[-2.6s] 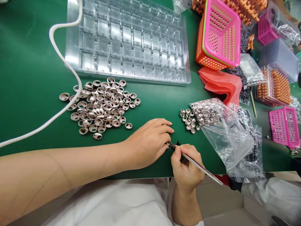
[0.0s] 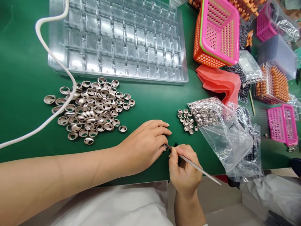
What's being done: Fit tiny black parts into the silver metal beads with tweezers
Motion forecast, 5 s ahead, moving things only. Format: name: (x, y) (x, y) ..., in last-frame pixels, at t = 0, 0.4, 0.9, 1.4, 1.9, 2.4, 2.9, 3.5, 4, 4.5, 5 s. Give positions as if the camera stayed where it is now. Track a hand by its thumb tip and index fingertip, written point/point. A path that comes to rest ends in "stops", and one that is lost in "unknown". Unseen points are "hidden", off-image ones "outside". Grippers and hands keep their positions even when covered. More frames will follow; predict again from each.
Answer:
metal tweezers: (194, 165) (191, 169) (196, 161) (195, 160) (195, 161) (194, 162) (193, 165) (191, 166) (201, 160) (211, 158) (201, 153)
right hand: (173, 151)/(174, 151) (172, 151)/(170, 151) (175, 150)/(178, 150) (174, 150)/(176, 150) (175, 150)/(176, 150) (173, 150)/(172, 150) (172, 151)/(171, 149) (170, 149)/(167, 149) (188, 152)/(184, 151) (204, 152)/(218, 138) (208, 150)/(202, 147)

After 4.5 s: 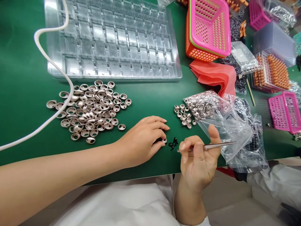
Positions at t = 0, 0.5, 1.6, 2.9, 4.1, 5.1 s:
metal tweezers: (207, 147) (196, 143) (185, 146) stops
right hand: (200, 142)/(213, 127) (203, 139)/(196, 136) (200, 145)/(180, 154) (205, 143)/(184, 154) (198, 141)/(181, 153) (199, 144)/(181, 154)

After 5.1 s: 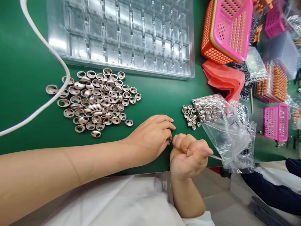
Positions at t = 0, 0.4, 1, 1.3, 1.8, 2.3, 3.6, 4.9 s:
metal tweezers: (197, 150) (218, 147) (202, 154) (202, 152) (200, 163) (206, 167) (197, 145) (196, 146)
silver metal bead: (169, 141) (173, 140) (181, 146) (180, 145) (177, 141) (176, 137) (167, 137) (168, 138)
left hand: (169, 140)/(169, 142) (172, 141)/(173, 141) (179, 149)/(181, 146) (178, 147)/(181, 145) (175, 141)/(178, 142) (175, 139)/(176, 138) (168, 138)/(165, 137) (167, 137)/(166, 138)
right hand: (212, 150)/(189, 157) (218, 146)/(223, 128) (195, 152)/(195, 143) (197, 150)/(194, 140) (210, 156)/(209, 138) (212, 155)/(209, 135) (213, 144)/(193, 153) (210, 146)/(188, 154)

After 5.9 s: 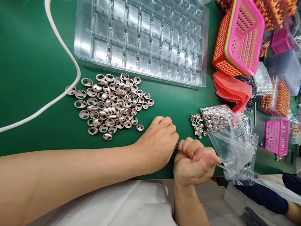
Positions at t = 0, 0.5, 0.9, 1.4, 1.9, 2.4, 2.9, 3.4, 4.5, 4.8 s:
metal tweezers: (202, 156) (202, 159) (201, 159) (208, 163) (221, 166) (215, 163) (207, 154) (211, 160) stops
silver metal bead: hidden hidden hidden (174, 144) (184, 149) (183, 148) (168, 130) hidden hidden hidden
silver metal bead: hidden hidden hidden hidden hidden hidden hidden hidden (189, 128) (177, 134)
left hand: (174, 142)/(171, 145) (175, 141)/(171, 146) (174, 141)/(170, 146) (175, 143)/(173, 144) (182, 150)/(184, 150) (182, 150)/(183, 149) (168, 132)/(165, 130) (156, 128)/(163, 118) (188, 128)/(191, 127) (176, 139)/(184, 133)
right hand: (220, 157)/(196, 163) (213, 156)/(192, 162) (212, 155)/(191, 162) (226, 163)/(200, 166) (228, 165)/(222, 161) (222, 161)/(216, 155) (204, 151)/(206, 139) (208, 160)/(205, 145) (207, 159)/(201, 147) (206, 159)/(204, 147)

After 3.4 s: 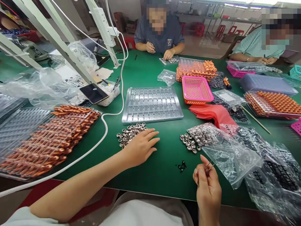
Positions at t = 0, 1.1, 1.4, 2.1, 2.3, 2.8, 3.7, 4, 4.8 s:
metal tweezers: (207, 169) (205, 168) (206, 169) (203, 170) (207, 177) (208, 182) (211, 177) (206, 172) (209, 179)
silver metal bead: hidden (182, 146) (173, 151) (172, 153) (172, 153) (172, 153) (172, 153) (172, 154) (176, 157)
left hand: (155, 146)/(159, 140) (180, 145)/(184, 145) (172, 155)/(178, 150) (171, 158)/(171, 152) (170, 157)/(171, 152) (168, 157)/(168, 155) (170, 155)/(172, 154) (171, 156)/(172, 155) (174, 158)/(176, 160)
right hand: (201, 167)/(200, 158) (201, 168)/(197, 159) (201, 168)/(198, 159) (206, 174)/(203, 160) (205, 178)/(208, 161) (202, 173)/(203, 163) (203, 173)/(200, 166) (197, 169)/(198, 163) (196, 174)/(196, 169)

